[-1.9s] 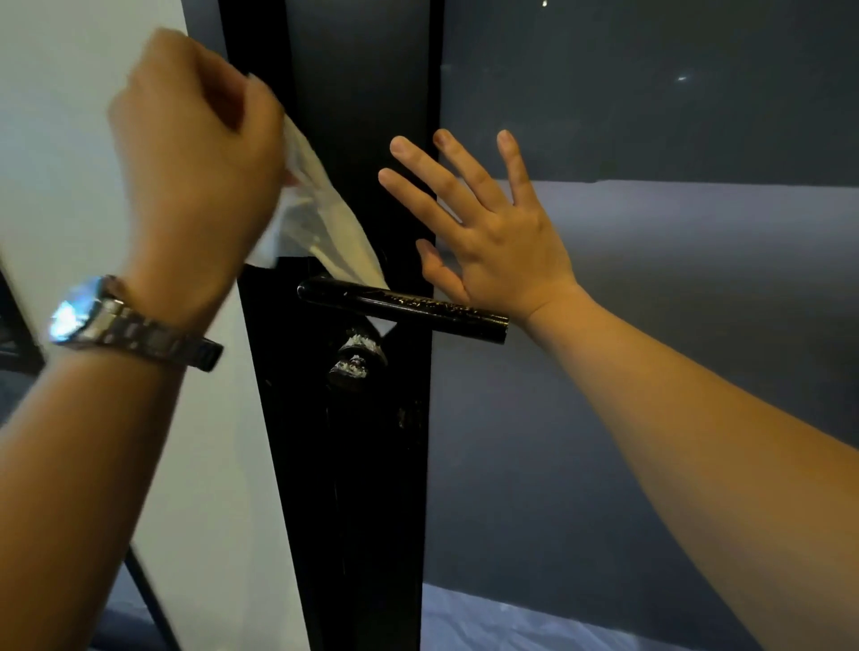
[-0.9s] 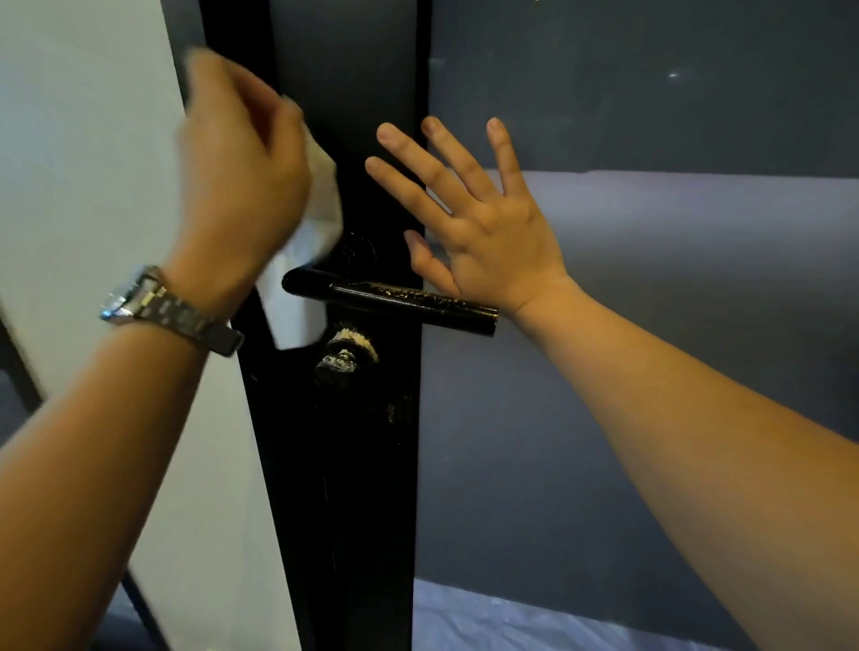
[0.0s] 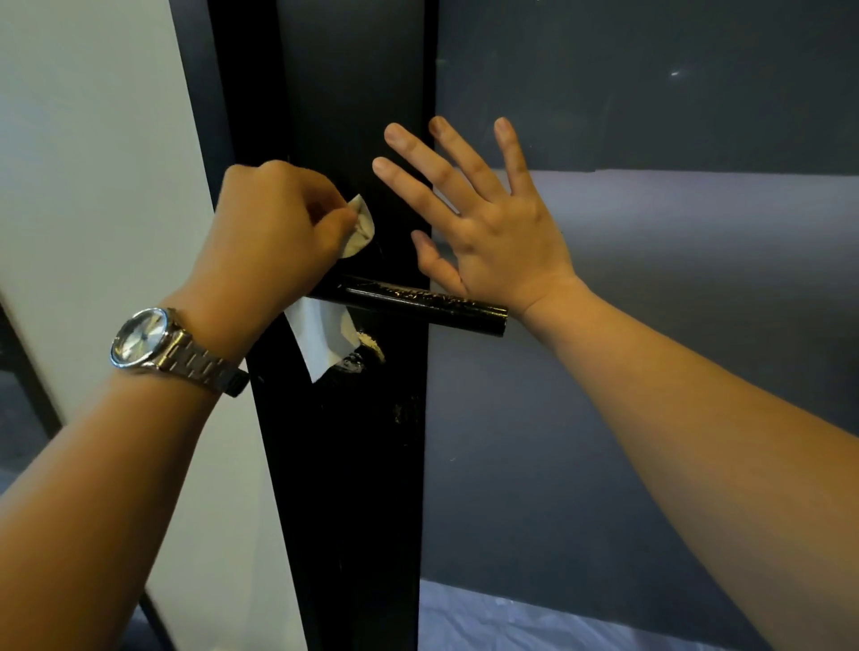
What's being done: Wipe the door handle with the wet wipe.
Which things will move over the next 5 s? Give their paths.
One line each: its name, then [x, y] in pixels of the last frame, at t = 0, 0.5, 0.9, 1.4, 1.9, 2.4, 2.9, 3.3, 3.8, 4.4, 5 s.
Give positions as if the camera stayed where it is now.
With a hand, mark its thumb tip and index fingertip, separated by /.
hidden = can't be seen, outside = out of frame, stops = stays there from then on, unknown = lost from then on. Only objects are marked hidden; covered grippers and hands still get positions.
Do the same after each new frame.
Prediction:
white wet wipe: [325, 289] [342, 319] [361, 343] [330, 298] [333, 295] [393, 250] [332, 329] [338, 327] [326, 322] [315, 318] [320, 319]
left hand: [361, 189]/[355, 189] [331, 202]/[341, 222] [287, 249]/[330, 265] [375, 213]/[373, 206] [389, 203]/[381, 208] [394, 220]/[394, 224] [349, 246]/[345, 249] [353, 209]/[353, 196] [341, 195]/[360, 193] [363, 209]/[378, 212] [356, 197]/[374, 201]

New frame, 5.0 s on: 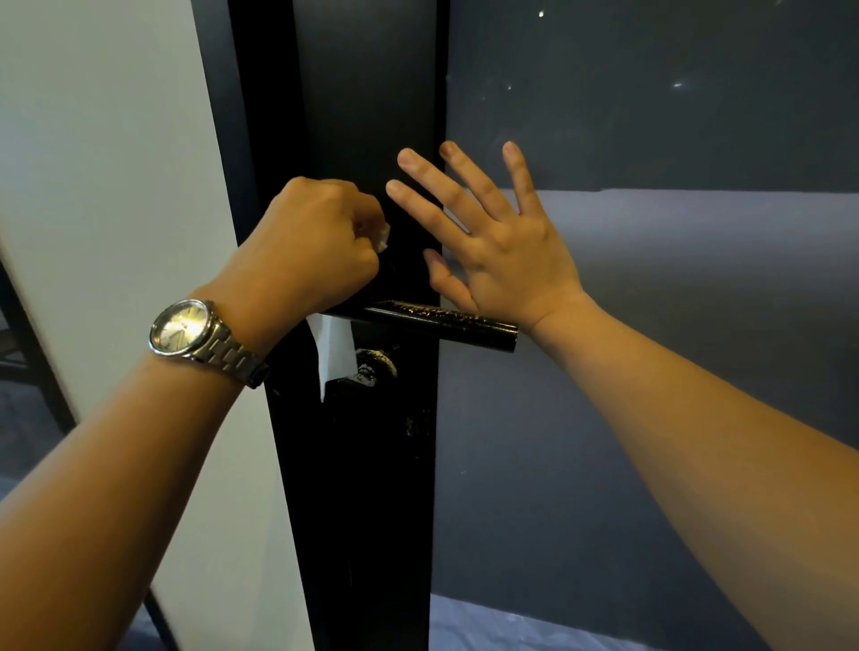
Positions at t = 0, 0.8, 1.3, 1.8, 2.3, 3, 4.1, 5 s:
white wet wipe: [334, 336] [324, 349] [329, 341] [332, 339] [371, 362] [391, 252] [369, 350] [399, 296]
left hand: [370, 219]/[386, 221] [324, 223]/[334, 230] [347, 214]/[351, 217] [345, 213]/[350, 207] [326, 275]/[337, 284] [392, 248]/[404, 244] [358, 260]/[376, 277] [391, 277]/[410, 307]

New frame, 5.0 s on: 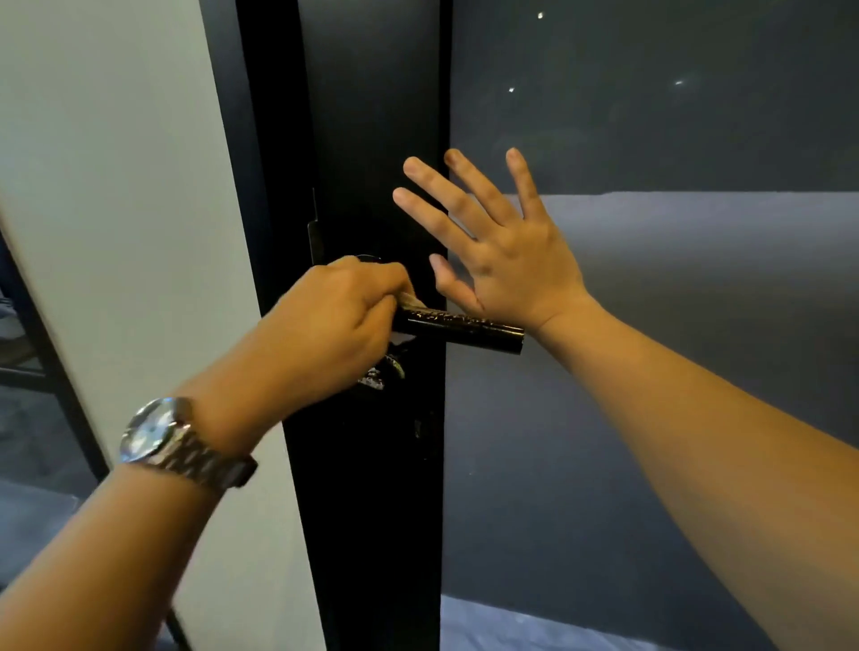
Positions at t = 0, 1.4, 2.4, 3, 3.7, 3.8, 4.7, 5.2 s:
white wet wipe: [407, 301] [364, 339] [370, 367] [371, 388] [399, 389] [409, 392] [398, 391] [393, 379]
left hand: [399, 283]/[418, 312] [332, 273]/[342, 314] [351, 352]/[367, 340] [422, 399]/[421, 383] [409, 376]/[401, 358] [409, 390]/[403, 361] [412, 408]/[403, 400] [388, 403]/[392, 378]

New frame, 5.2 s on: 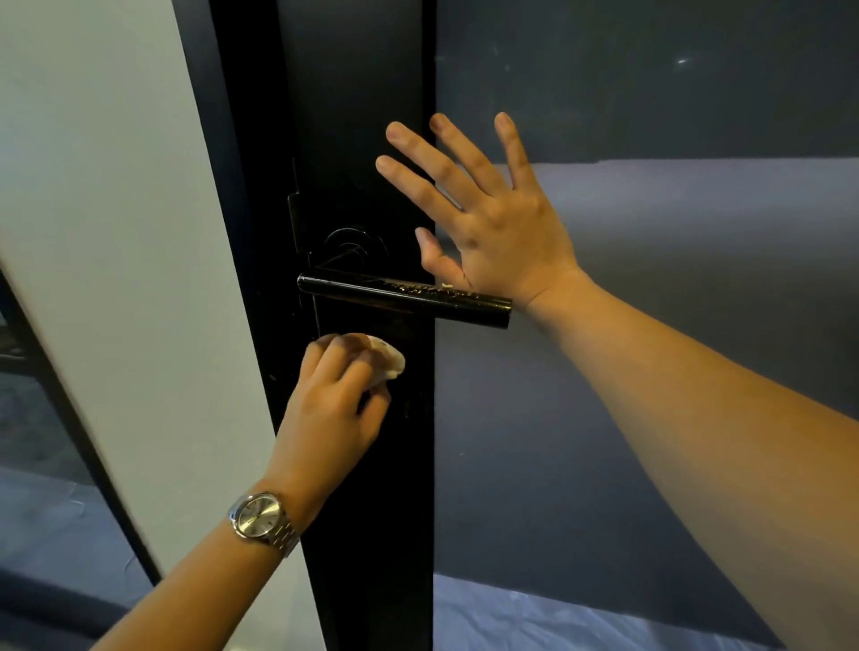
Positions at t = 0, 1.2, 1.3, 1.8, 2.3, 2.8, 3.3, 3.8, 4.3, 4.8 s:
white wet wipe: [381, 358] [370, 350] [363, 366] [371, 351] [372, 404] [351, 388] [357, 357] [373, 330] [373, 328] [340, 345]
left hand: [377, 383]/[379, 357] [378, 359]/[369, 337] [372, 339]/[363, 332] [392, 365]/[383, 350] [332, 359]/[338, 374] [346, 379]/[346, 363] [360, 378]/[359, 351] [382, 335]/[368, 325] [384, 330]/[362, 317] [325, 295]/[340, 303]

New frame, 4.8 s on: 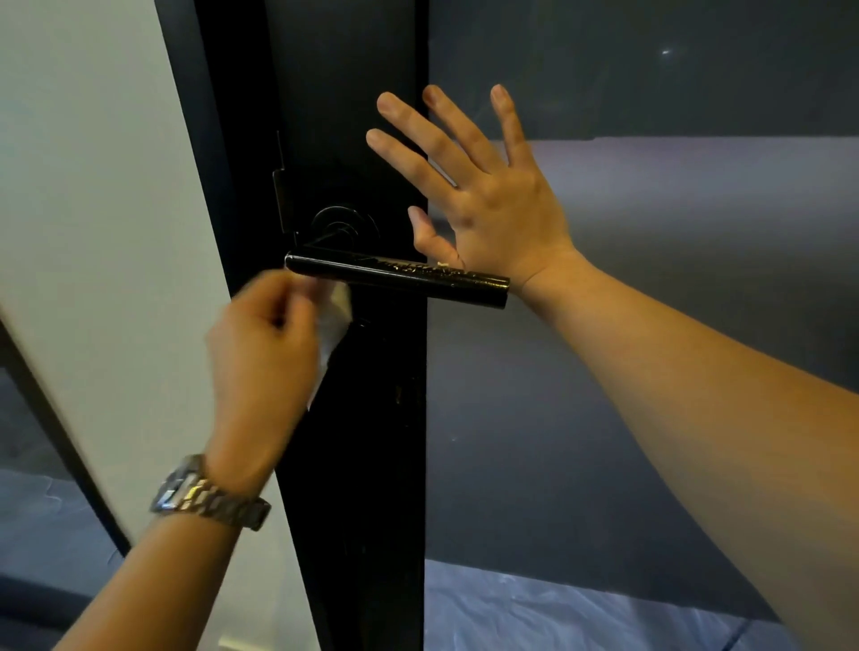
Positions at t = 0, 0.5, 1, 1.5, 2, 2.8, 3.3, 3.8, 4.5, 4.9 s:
white wet wipe: [330, 329] [377, 329] [385, 325] [326, 324] [381, 404] [407, 378] [394, 334] [372, 319] [352, 318] [350, 389]
left hand: [314, 276]/[330, 285] [390, 355]/[373, 334] [394, 347]/[378, 342] [323, 308]/[335, 305] [378, 429]/[384, 388] [457, 444]/[422, 389] [400, 383]/[388, 344] [390, 354]/[364, 325] [392, 343]/[352, 295] [395, 381]/[356, 377]

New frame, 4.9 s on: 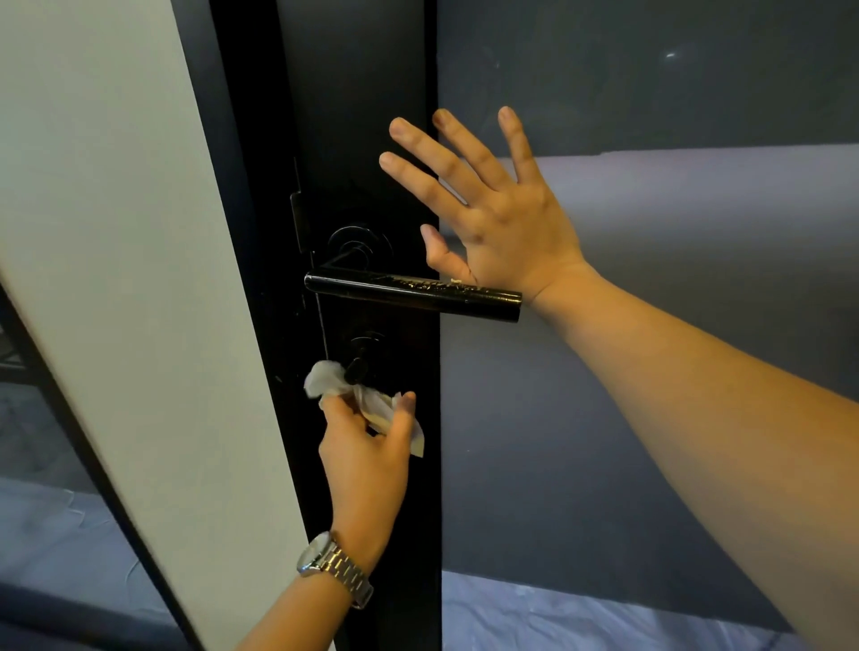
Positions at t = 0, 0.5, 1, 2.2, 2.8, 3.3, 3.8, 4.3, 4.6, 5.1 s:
white wet wipe: [366, 401] [396, 367] [360, 361] [382, 349] [379, 357] [385, 360] [406, 355] [403, 363] [398, 336] [361, 365]
left hand: [410, 393]/[371, 389] [397, 402]/[391, 373] [381, 372]/[352, 344] [384, 360]/[384, 342] [371, 366]/[366, 349] [384, 365]/[371, 358] [411, 365]/[384, 332] [401, 394]/[387, 354] [397, 339]/[378, 325] [367, 350]/[350, 342]

